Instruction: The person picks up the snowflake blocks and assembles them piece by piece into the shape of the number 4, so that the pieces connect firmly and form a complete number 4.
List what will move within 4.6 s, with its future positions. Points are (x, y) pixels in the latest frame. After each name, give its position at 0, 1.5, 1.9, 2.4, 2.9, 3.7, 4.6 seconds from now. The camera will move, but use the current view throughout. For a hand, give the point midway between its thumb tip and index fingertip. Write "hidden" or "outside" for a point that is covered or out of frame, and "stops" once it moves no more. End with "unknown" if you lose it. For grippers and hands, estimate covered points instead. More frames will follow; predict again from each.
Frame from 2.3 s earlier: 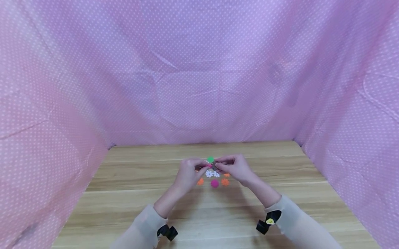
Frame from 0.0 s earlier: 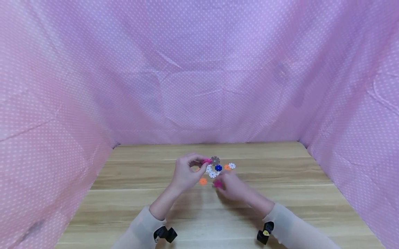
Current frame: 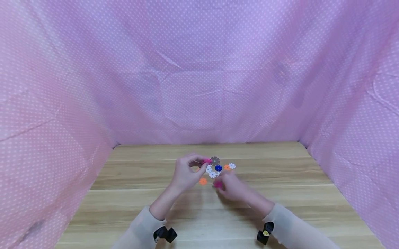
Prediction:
pink snowflake block: (208, 161) (202, 165) (197, 165) (198, 163) (200, 160) (201, 161) (204, 162)
brown snowflake block: (215, 160) (208, 165) (205, 165) (205, 163) (208, 160) (209, 161) (212, 163)
pink snowflake block: (218, 184) (223, 184) (228, 181) (227, 159) (219, 157) (217, 158) (219, 162)
left hand: (207, 165) (202, 168) (197, 168) (198, 166) (201, 163) (202, 164) (206, 165)
right hand: (213, 189) (221, 187) (223, 186) (225, 163) (218, 159) (215, 162) (218, 165)

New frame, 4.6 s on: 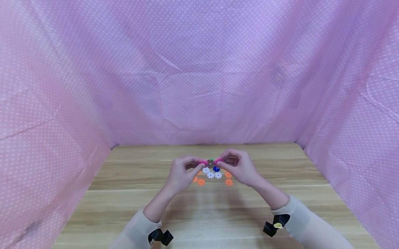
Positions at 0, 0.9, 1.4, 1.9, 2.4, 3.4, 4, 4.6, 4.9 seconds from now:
right hand: (217, 165) (216, 162) (216, 160) (221, 162) (225, 174) (225, 187) (225, 188) (226, 187) (226, 183)

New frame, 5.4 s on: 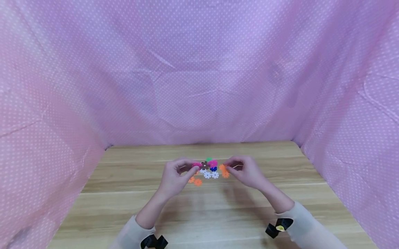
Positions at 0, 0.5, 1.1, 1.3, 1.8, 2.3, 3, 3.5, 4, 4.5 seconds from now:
orange snowflake block: (223, 167) (220, 161) stops
right hand: (224, 169) (220, 162) (221, 160) (222, 158) (221, 158) (220, 160) (222, 163) (222, 162) (223, 161) (227, 156)

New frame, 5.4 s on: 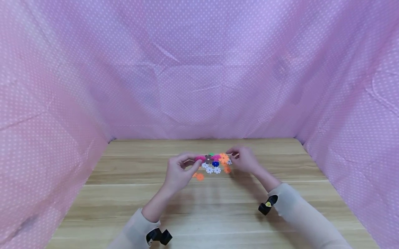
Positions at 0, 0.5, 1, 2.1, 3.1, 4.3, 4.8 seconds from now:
white snowflake block: (229, 162) hidden hidden (232, 160) (231, 153) (229, 154) (229, 156)

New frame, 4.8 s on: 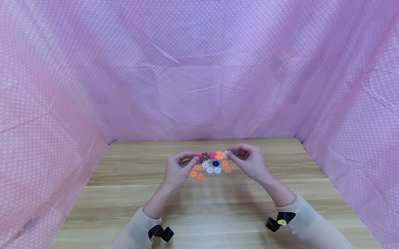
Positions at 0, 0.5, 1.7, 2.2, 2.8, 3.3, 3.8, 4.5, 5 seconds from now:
right hand: (226, 155) (227, 155) (229, 157) (226, 161) (225, 168) (223, 174) (223, 180) (227, 177) (231, 175)

